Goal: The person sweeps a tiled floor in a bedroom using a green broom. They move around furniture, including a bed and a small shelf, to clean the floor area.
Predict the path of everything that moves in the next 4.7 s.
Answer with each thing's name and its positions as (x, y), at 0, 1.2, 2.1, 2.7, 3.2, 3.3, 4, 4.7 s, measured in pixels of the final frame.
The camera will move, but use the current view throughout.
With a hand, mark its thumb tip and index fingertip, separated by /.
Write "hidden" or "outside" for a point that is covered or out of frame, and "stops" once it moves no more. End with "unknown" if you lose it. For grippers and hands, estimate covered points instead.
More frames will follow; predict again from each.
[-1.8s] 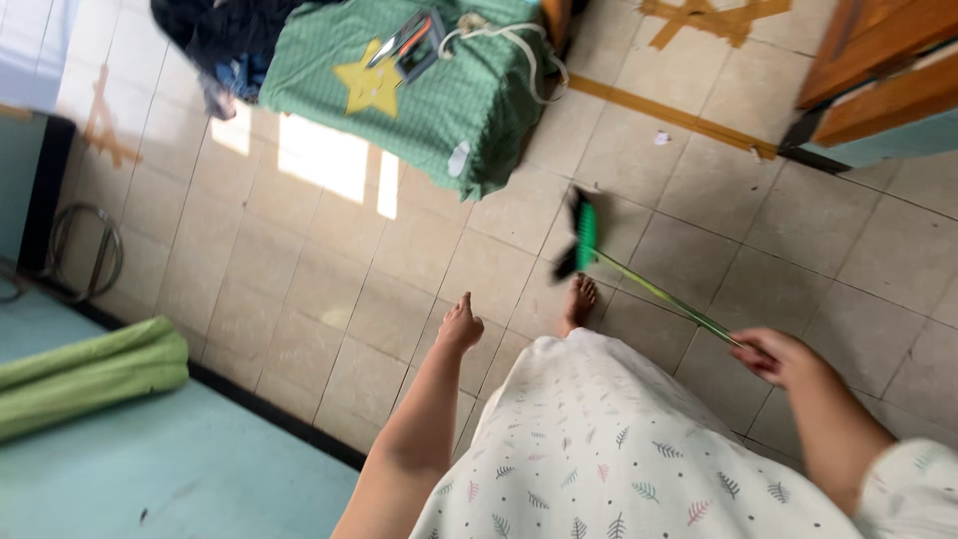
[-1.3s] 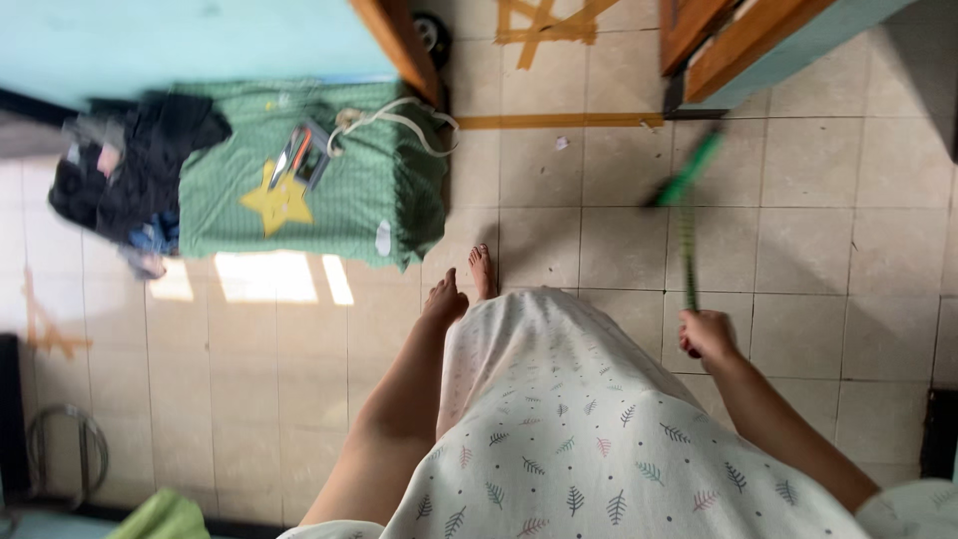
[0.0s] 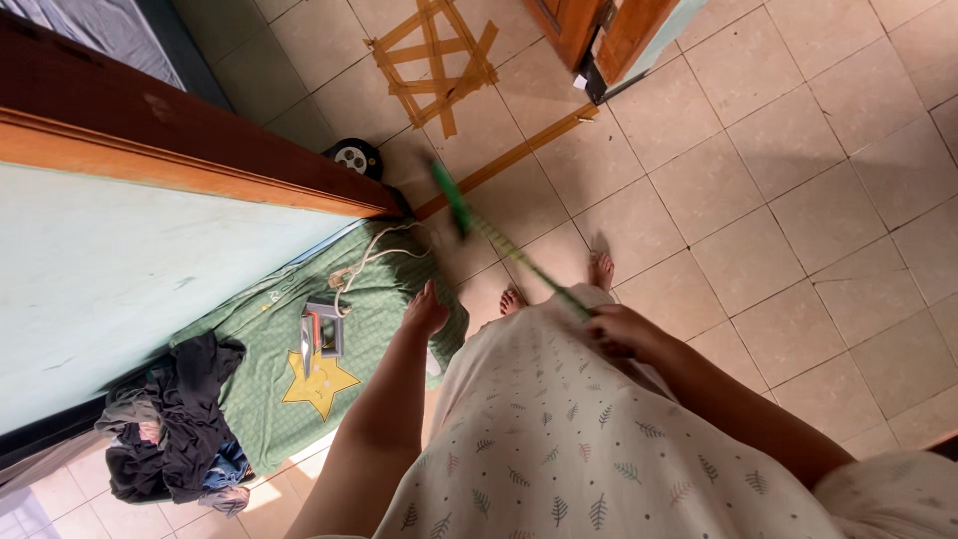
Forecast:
green broom: (501, 244) (603, 248) (855, 55) outside outside outside outside outside
left hand: (440, 306)/(430, 277) (586, 247)/(566, 222) (542, 244)/(518, 223) (394, 96)/(378, 85) outside outside outside outside
right hand: (591, 326)/(587, 325) (700, 268)/(704, 277) (794, 145)/(802, 148) outside outside outside outside outside

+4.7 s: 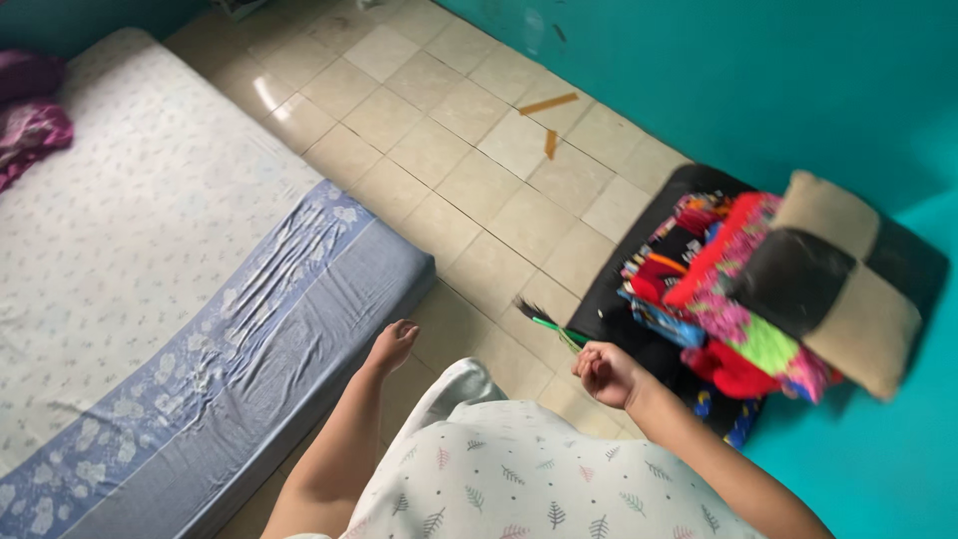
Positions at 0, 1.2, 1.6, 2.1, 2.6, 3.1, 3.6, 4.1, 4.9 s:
green broom: (567, 338) outside outside outside outside outside outside outside outside
crumpled white wrapper: outside outside outside outside outside outside outside outside (348, 175)
clump of hair and dust: hidden (339, 20) (339, 20) (339, 20) (339, 20) (339, 20) (340, 15) outside outside
left hand: (416, 330)/(414, 325) (335, 19)/(327, 27) outside outside outside outside outside outside outside
right hand: (578, 350)/(589, 354) outside outside outside outside outside outside outside outside

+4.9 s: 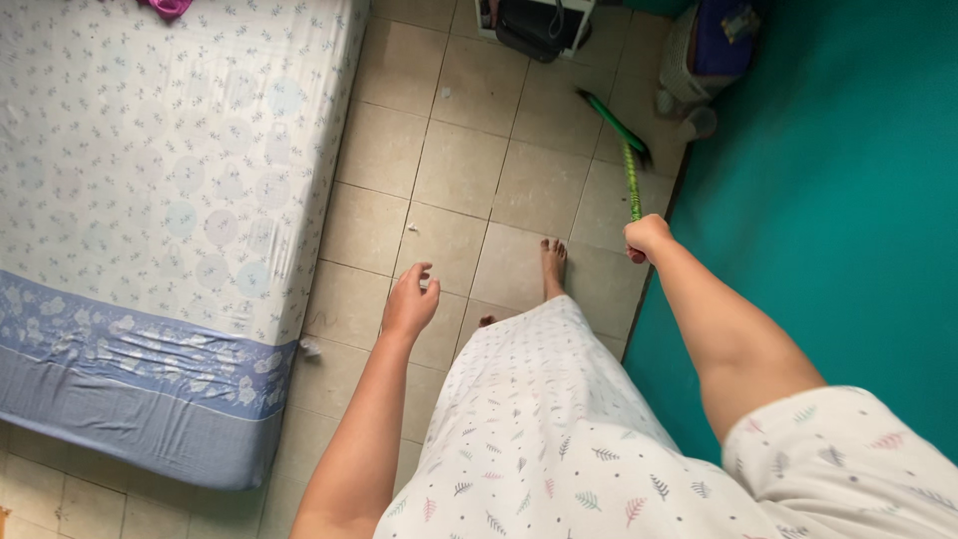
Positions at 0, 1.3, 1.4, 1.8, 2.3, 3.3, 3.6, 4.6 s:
green broom: (630, 172) (446, 168) (402, 216) (370, 40) outside outside (371, 95) (349, 102)
left hand: (435, 279)/(428, 266) (366, 170)/(359, 164) (355, 161)/(348, 155) (315, 142)/(305, 136) (310, 121)/(302, 120) (322, 100)/(311, 99) (324, 100)/(313, 99) (313, 108)/(302, 111)
right hand: (608, 228)/(613, 234) (481, 195)/(479, 194) (448, 218)/(446, 215) (430, 93)/(432, 95) outside (447, 35)/(452, 41) (412, 117)/(417, 122) (414, 151)/(415, 143)

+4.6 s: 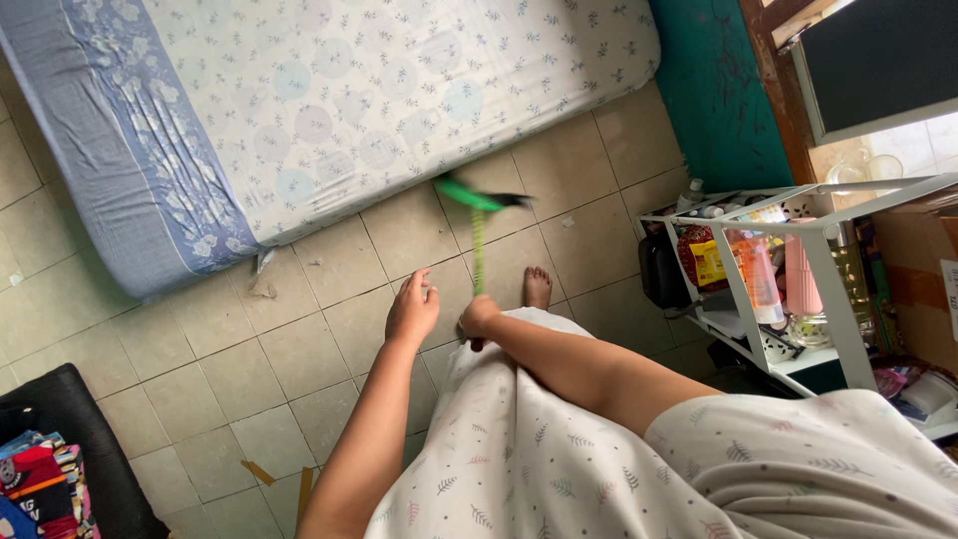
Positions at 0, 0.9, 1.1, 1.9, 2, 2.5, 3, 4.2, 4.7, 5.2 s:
green broom: (477, 240) (566, 266) (446, 306) (656, 170) (633, 170) (375, 275) (588, 217) (547, 310) (324, 366) (455, 230)
left hand: (433, 288)/(427, 269) (409, 304)/(407, 285) (407, 305)/(404, 286) (421, 286)/(414, 268) (418, 289)/(409, 273) (414, 301)/(405, 286) (378, 340)/(369, 325) (328, 392)/(321, 377) (304, 408)/(297, 392) (275, 389)/(267, 378)
right hand: (474, 330)/(483, 322) (521, 337)/(522, 337) (463, 368)/(466, 372) (618, 210)/(621, 210) (575, 235)/(575, 236) (463, 305)/(470, 303) (570, 272)/(570, 273) (515, 354)/(509, 359) (383, 380)/(386, 383) (463, 281)/(461, 284)

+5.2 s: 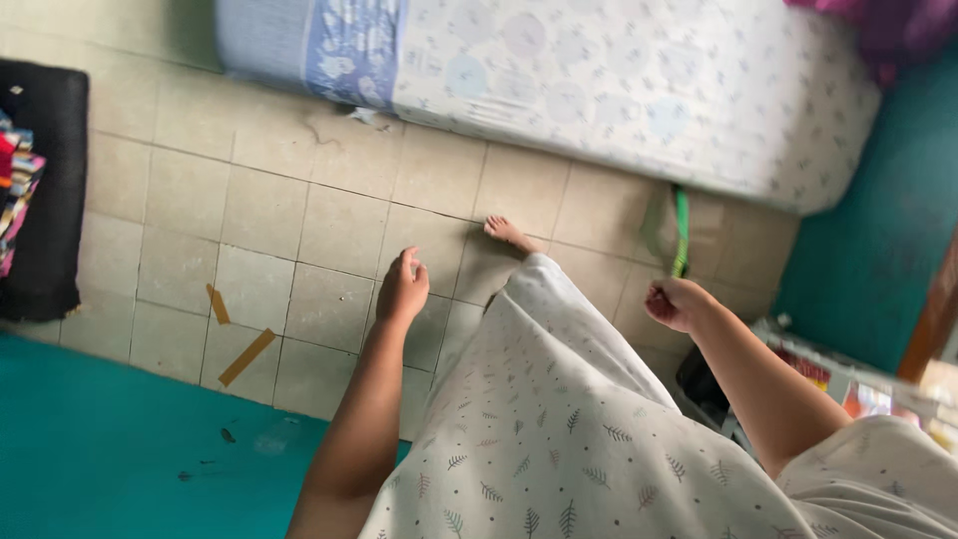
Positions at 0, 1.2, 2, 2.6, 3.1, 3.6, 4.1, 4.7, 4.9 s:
green broom: (681, 240) (300, 152) (613, 331) (403, 211) (323, 188) (540, 376) (387, 347) (399, 437) (472, 499)
crumpled white wrapper: (364, 115) (323, 111) (220, 121) stops
left hand: (421, 267)/(413, 250) (413, 365)/(398, 368) (608, 353)/(594, 361) (519, 318)/(508, 328) (483, 335)/(474, 347) (487, 392)/(478, 401) (476, 464)/(468, 469) (482, 485)/(475, 490) (464, 489)/(457, 495)
right hand: (645, 284)/(650, 288) (307, 164)/(312, 157) (624, 278)/(613, 264) (378, 128)/(378, 122) (428, 169)/(427, 162) (535, 333)/(530, 328) (362, 280)/(370, 278) (465, 388)/(465, 382) (487, 431)/(477, 430)

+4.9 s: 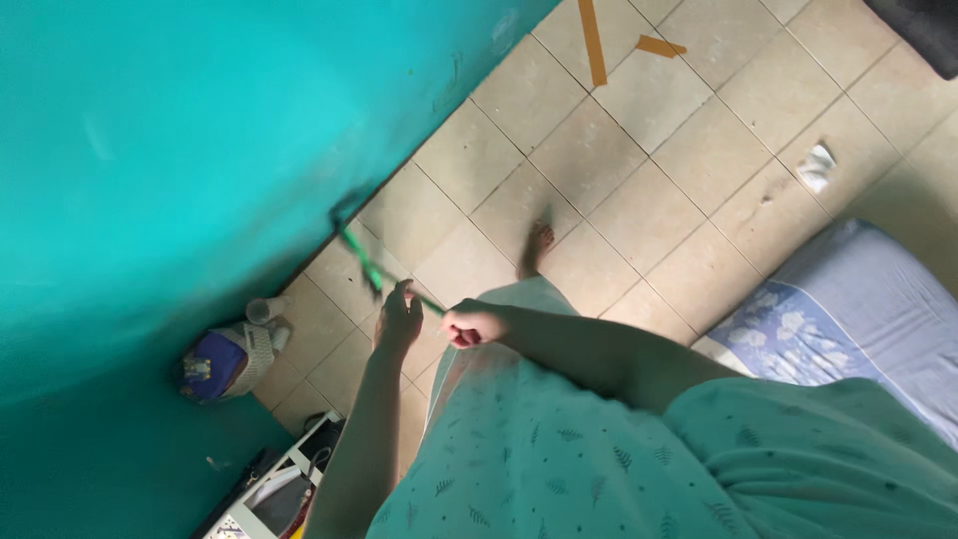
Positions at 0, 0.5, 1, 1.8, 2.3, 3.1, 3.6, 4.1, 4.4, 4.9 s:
green broom: (389, 279) (464, 158) (728, 146) (564, 78) (736, 60) outside outside outside outside outside
left hand: (416, 298)/(409, 280) (438, 210)/(429, 194) (499, 117)/(494, 100) (541, 13)/outside outside outside outside outside outside outside
right hand: (445, 330)/(454, 326) (502, 170)/(496, 177) (740, 200)/(735, 212) (593, 113)/(592, 120) (714, 102)/(705, 112) (737, 43)/(730, 48) (861, 13)/(853, 18) outside (892, 6)/(879, 15) outside

